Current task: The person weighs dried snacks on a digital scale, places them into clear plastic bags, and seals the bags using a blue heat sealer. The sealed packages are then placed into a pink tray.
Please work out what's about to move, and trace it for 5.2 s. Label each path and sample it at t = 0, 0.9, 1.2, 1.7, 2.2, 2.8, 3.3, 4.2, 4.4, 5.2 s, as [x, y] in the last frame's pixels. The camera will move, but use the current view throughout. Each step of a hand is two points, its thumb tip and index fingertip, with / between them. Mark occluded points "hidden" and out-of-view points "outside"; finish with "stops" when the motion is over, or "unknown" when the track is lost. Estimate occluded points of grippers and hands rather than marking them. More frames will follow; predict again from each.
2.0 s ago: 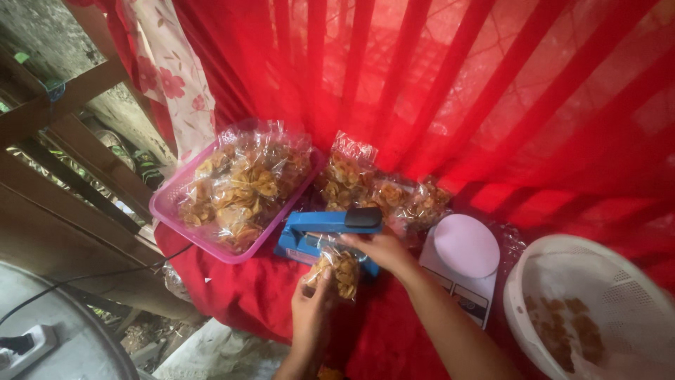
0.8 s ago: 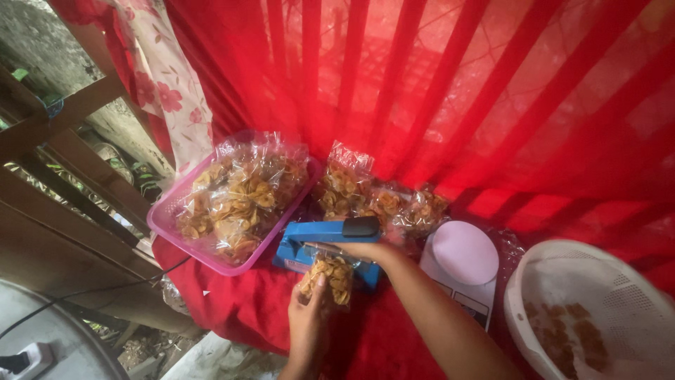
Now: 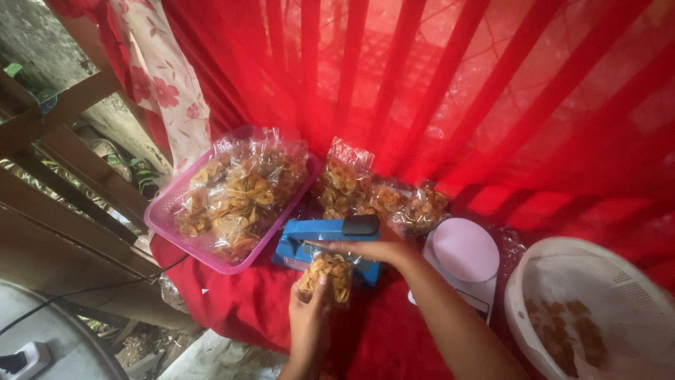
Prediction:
left hand: [321, 278]/[318, 271] [322, 279]/[324, 268] [322, 276]/[324, 268] [320, 276]/[322, 265] [313, 278]/[320, 269] [317, 273]/[327, 263] [326, 272]/[328, 263] stops
right hand: [339, 248]/[347, 233] [341, 239]/[339, 232] [373, 202]/[363, 201] [364, 256]/[354, 240] [364, 254]/[358, 241] [366, 254]/[360, 241] [367, 254]/[361, 242] [363, 241]/[352, 227] [360, 239]/[347, 226] [364, 256]/[357, 238]

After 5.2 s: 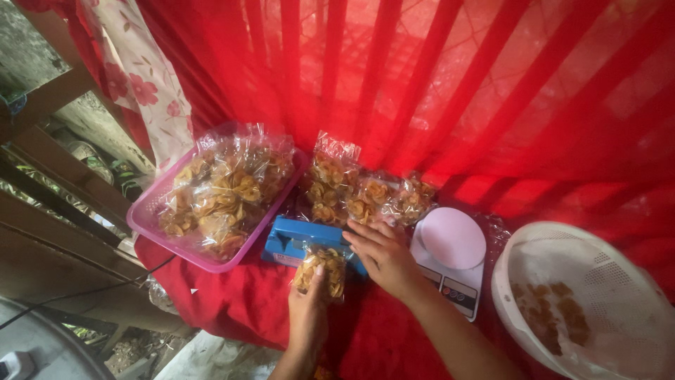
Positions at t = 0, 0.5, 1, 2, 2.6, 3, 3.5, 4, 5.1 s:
clear bag filled with dried chips: [322, 270] [322, 271] [322, 270] [321, 271] [337, 271] [367, 268] [438, 197] [431, 191] [441, 186]
left hand: [319, 268]/[321, 257] [308, 267]/[320, 256] [317, 268]/[322, 259] [317, 268]/[322, 257] [335, 272]/[337, 257] [362, 274]/[361, 257] [383, 268]/[385, 255] [382, 262]/[381, 248] [385, 241]/[387, 227]
right hand: [352, 250]/[344, 233] [352, 248]/[347, 235] [351, 248]/[347, 235] [350, 248]/[346, 236] [348, 229]/[345, 203] [387, 246]/[380, 247] [462, 191]/[456, 190] [445, 192]/[440, 190] [405, 250]/[400, 248]

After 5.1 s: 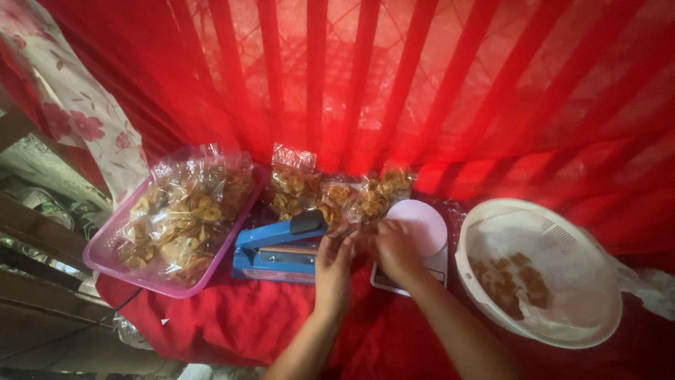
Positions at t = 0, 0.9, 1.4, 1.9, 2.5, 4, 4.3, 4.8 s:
small clear plastic bag: [361, 234] [390, 201] [425, 208] [465, 191] [471, 197] [464, 206] [461, 207] [458, 210]
left hand: [348, 240]/[349, 227] [356, 217]/[351, 204] [419, 209]/[421, 208] [456, 194]/[451, 197] [457, 208]/[463, 203] [447, 219]/[464, 202] [441, 219]/[458, 203] [457, 219]/[464, 206]
right hand: [373, 247]/[368, 246] [424, 207]/[418, 205] [474, 201]/[493, 185] [482, 191]/[490, 179] [482, 214]/[473, 202] [530, 251]/[524, 252] [511, 257]/[505, 257] [495, 255]/[489, 259]

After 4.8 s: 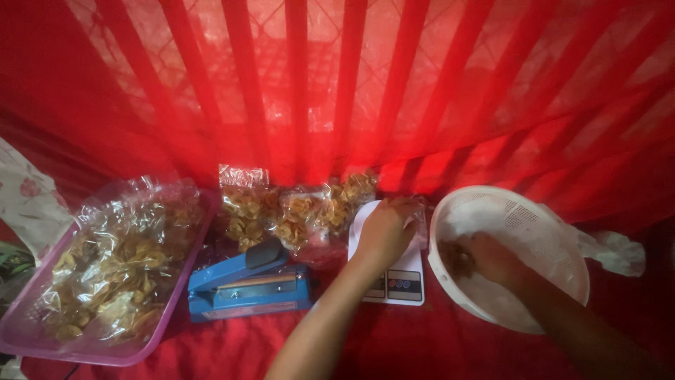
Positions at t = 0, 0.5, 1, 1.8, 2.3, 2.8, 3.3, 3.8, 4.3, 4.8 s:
handful of dried chips: hidden hidden hidden hidden hidden hidden [456, 251] [478, 233] [419, 212] hidden
left hand: [415, 224]/[421, 209] [415, 229]/[423, 223] [414, 219]/[422, 215] [414, 221]/[421, 201] [407, 220]/[421, 210] [410, 225]/[419, 214] [406, 229]/[419, 206] [412, 230]/[424, 209] [422, 232]/[416, 206] [422, 231]/[422, 205]
right hand: [458, 248]/[454, 253] [473, 243]/[465, 245] [471, 230]/[463, 225] [424, 217]/[415, 215] [423, 222]/[418, 217] [464, 243]/[459, 240] [459, 251]/[453, 250] [477, 228]/[470, 221] [419, 219]/[416, 207] [425, 215]/[421, 212]

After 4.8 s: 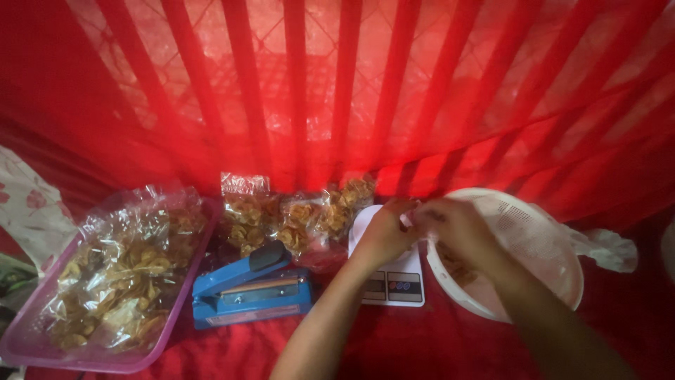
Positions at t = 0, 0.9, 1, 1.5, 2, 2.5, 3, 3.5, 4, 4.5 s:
handful of dried chips: hidden hidden hidden [485, 226] [414, 202] [405, 220] hidden hidden hidden hidden
left hand: [419, 232]/[418, 207] [402, 223]/[407, 197] [401, 223]/[407, 197] [403, 224]/[409, 199] [405, 226]/[407, 206] [413, 230]/[413, 210] [417, 231]/[416, 201] [413, 233]/[419, 217] [403, 222]/[408, 201] [400, 219]/[405, 203]
right hand: [421, 216]/[418, 213] [480, 236]/[476, 235] [479, 236]/[475, 234] [484, 230]/[483, 223] [413, 214]/[413, 200] [404, 225]/[400, 218] [410, 225]/[410, 224] [412, 232]/[415, 226] [464, 246]/[470, 243] [449, 269]/[442, 254]

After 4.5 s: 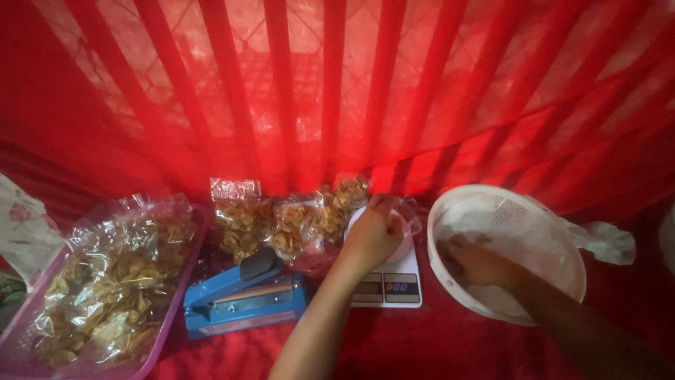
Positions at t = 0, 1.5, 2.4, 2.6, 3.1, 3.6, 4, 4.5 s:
left hand: [396, 220]/[401, 204] [406, 225]/[404, 206] [401, 225]/[404, 210] [394, 220]/[399, 213] [391, 217]/[394, 205] [393, 220]/[397, 212] [403, 233]/[407, 222] [417, 236]/[408, 211]
right hand: [447, 268]/[440, 253] [409, 223]/[406, 206] [414, 228]/[412, 226] [453, 223]/[451, 223] [442, 256]/[436, 244] [450, 257]/[440, 251] [462, 243]/[456, 236] [405, 222]/[398, 220]

